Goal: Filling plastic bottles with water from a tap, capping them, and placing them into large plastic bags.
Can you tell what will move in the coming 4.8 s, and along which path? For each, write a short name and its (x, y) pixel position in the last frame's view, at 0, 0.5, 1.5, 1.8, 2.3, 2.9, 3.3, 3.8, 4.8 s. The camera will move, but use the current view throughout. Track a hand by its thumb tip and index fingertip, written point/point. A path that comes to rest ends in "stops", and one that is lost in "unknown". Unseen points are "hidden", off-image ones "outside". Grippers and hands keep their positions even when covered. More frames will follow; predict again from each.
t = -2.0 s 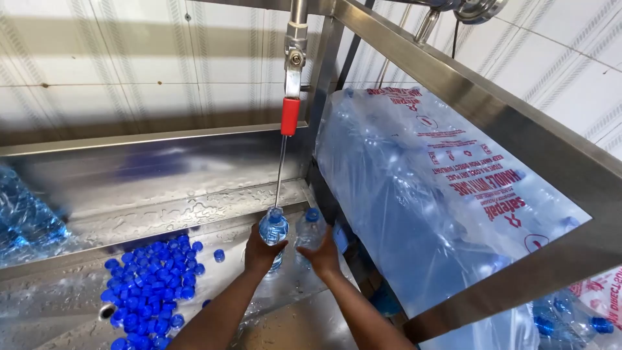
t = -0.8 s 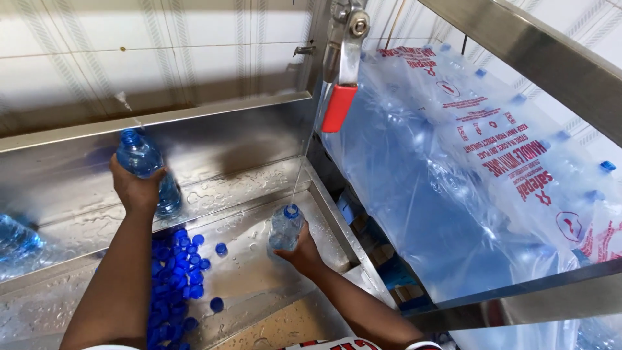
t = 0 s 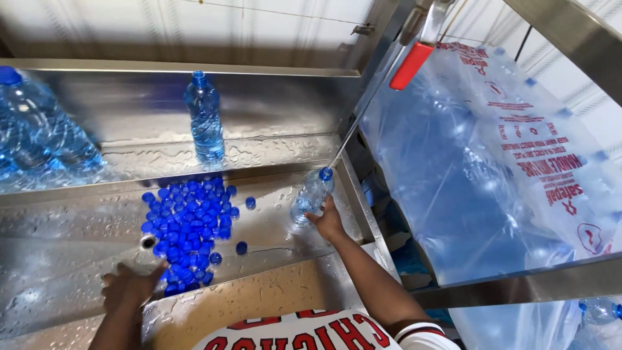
clear blue plastic bottle: hidden hidden hidden hidden hidden outside outside outside (331, 244)
left hand: (168, 260)/(119, 265) (151, 222)/(126, 221) (213, 256)/(189, 238) (242, 235)/(220, 193) (439, 275)/(456, 275) outside outside outside (306, 248)/(323, 202)
right hand: (304, 213)/(320, 192) (278, 242)/(290, 227) (313, 259)/(320, 244) (388, 248)/(412, 216) outside outside outside outside outside

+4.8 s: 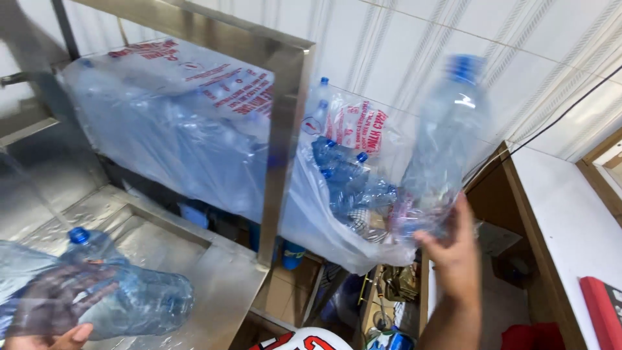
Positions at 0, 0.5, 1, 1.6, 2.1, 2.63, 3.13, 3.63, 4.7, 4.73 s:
clear blue plastic bottle: (107, 297) outside outside (85, 307) (145, 216) (135, 219) stops
clear blue plastic bottle: (442, 151) (203, 221) (119, 214) (98, 191) stops
wooden drawer with clutter: (394, 301) (394, 301) (394, 301) (394, 301) (394, 301) (394, 301) (394, 301) (407, 269) (425, 294) (427, 284)
left hand: (89, 323)/(76, 269) outside outside (127, 331)/(69, 292) (134, 277)/(93, 257) (137, 307)/(132, 275) (327, 310)/(327, 304) (406, 252)/(396, 240) (430, 272)/(438, 264) (416, 269)/(425, 256)
right hand: (414, 234)/(456, 189) (196, 257)/(214, 226) (125, 250)/(137, 221) (151, 250)/(146, 247) (146, 240)/(154, 207) (175, 255)/(184, 227) (350, 307)/(346, 307) (366, 298)/(367, 295) (416, 277)/(408, 276) (422, 274)/(418, 274)

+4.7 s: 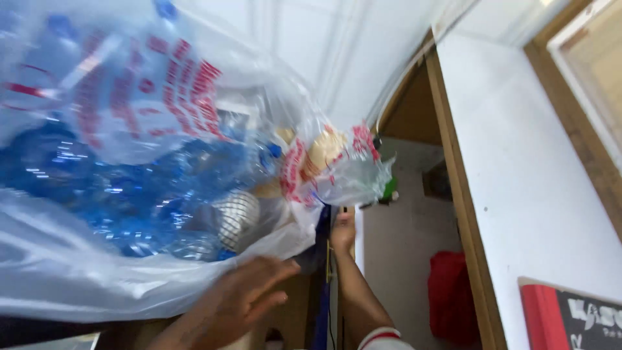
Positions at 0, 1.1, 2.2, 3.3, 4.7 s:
large plastic bag of empty bottles: (126, 165) outside outside outside outside
left hand: (283, 293)/(298, 267) (161, 318)/(167, 275) (98, 252)/(107, 266) outside outside
right hand: (342, 217)/(338, 218) (166, 139)/(172, 78) outside outside outside

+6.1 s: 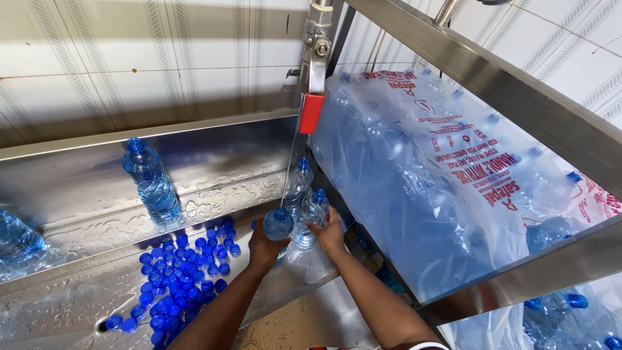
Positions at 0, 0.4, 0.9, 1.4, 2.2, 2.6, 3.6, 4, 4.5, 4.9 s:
clear blue plastic bottle: (277, 231) (255, 223) (205, 179) (195, 175) (188, 171) (198, 171) stops
clear blue plastic bottle: (312, 218) (287, 235) (279, 236) (279, 234) (280, 236) (286, 237) stops
clear blue plastic bottle: hidden hidden hidden hidden hidden hidden hidden (470, 306) (588, 298) (588, 290)
left hand: (290, 240)/(267, 219) (274, 227)/(245, 205) (227, 184)/(194, 172) (213, 178)/(172, 178) (204, 191)/(182, 198) (237, 221)/(222, 221) outside (475, 339)/(470, 329) outside/(578, 301) (618, 343)/(566, 278)
right hand: (306, 223)/(325, 204) (281, 245)/(297, 222) (276, 246)/(291, 221) (275, 245)/(290, 220) (275, 243)/(291, 219) (312, 253)/(318, 230) outside outside outside outside

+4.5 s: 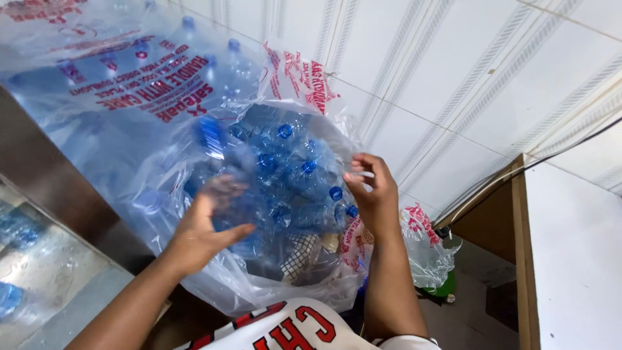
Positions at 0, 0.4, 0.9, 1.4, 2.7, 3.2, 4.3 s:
clear blue plastic bottle: (228, 185) (214, 179) (214, 185) (62, 252) outside outside (15, 262)
clear blue plastic bottle: hidden (311, 216) (311, 205) (385, 204) outside outside (11, 205)
left hand: (259, 235)/(235, 191) (235, 218)/(212, 174) (232, 227)/(210, 171) (81, 333)/(110, 231) outside outside outside
right hand: (344, 179)/(356, 164) (367, 201)/(358, 178) (338, 181)/(348, 163) (516, 194)/(560, 181) outside outside outside/(15, 223)

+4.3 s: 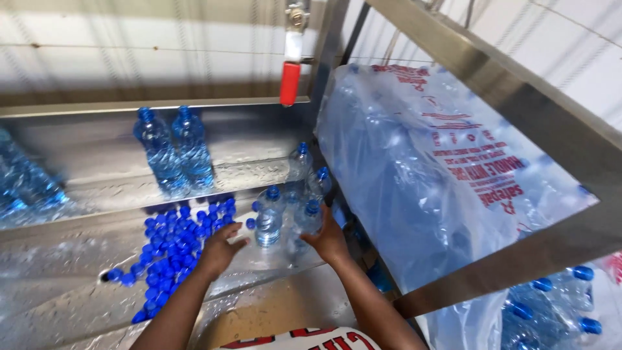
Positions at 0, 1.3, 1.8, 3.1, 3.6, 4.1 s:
clear blue plastic bottle: (160, 152) (160, 152) (163, 159) (129, 304) (36, 299) outside
left hand: (247, 242)/(243, 224) (68, 341)/(74, 332) (22, 340)/(34, 327) (27, 329)/(51, 331) outside outside
right hand: (299, 235)/(321, 205) (156, 137)/(165, 129) (139, 126)/(151, 118) (194, 250)/(194, 250) (69, 232)/(103, 254) (49, 275)/(58, 262)

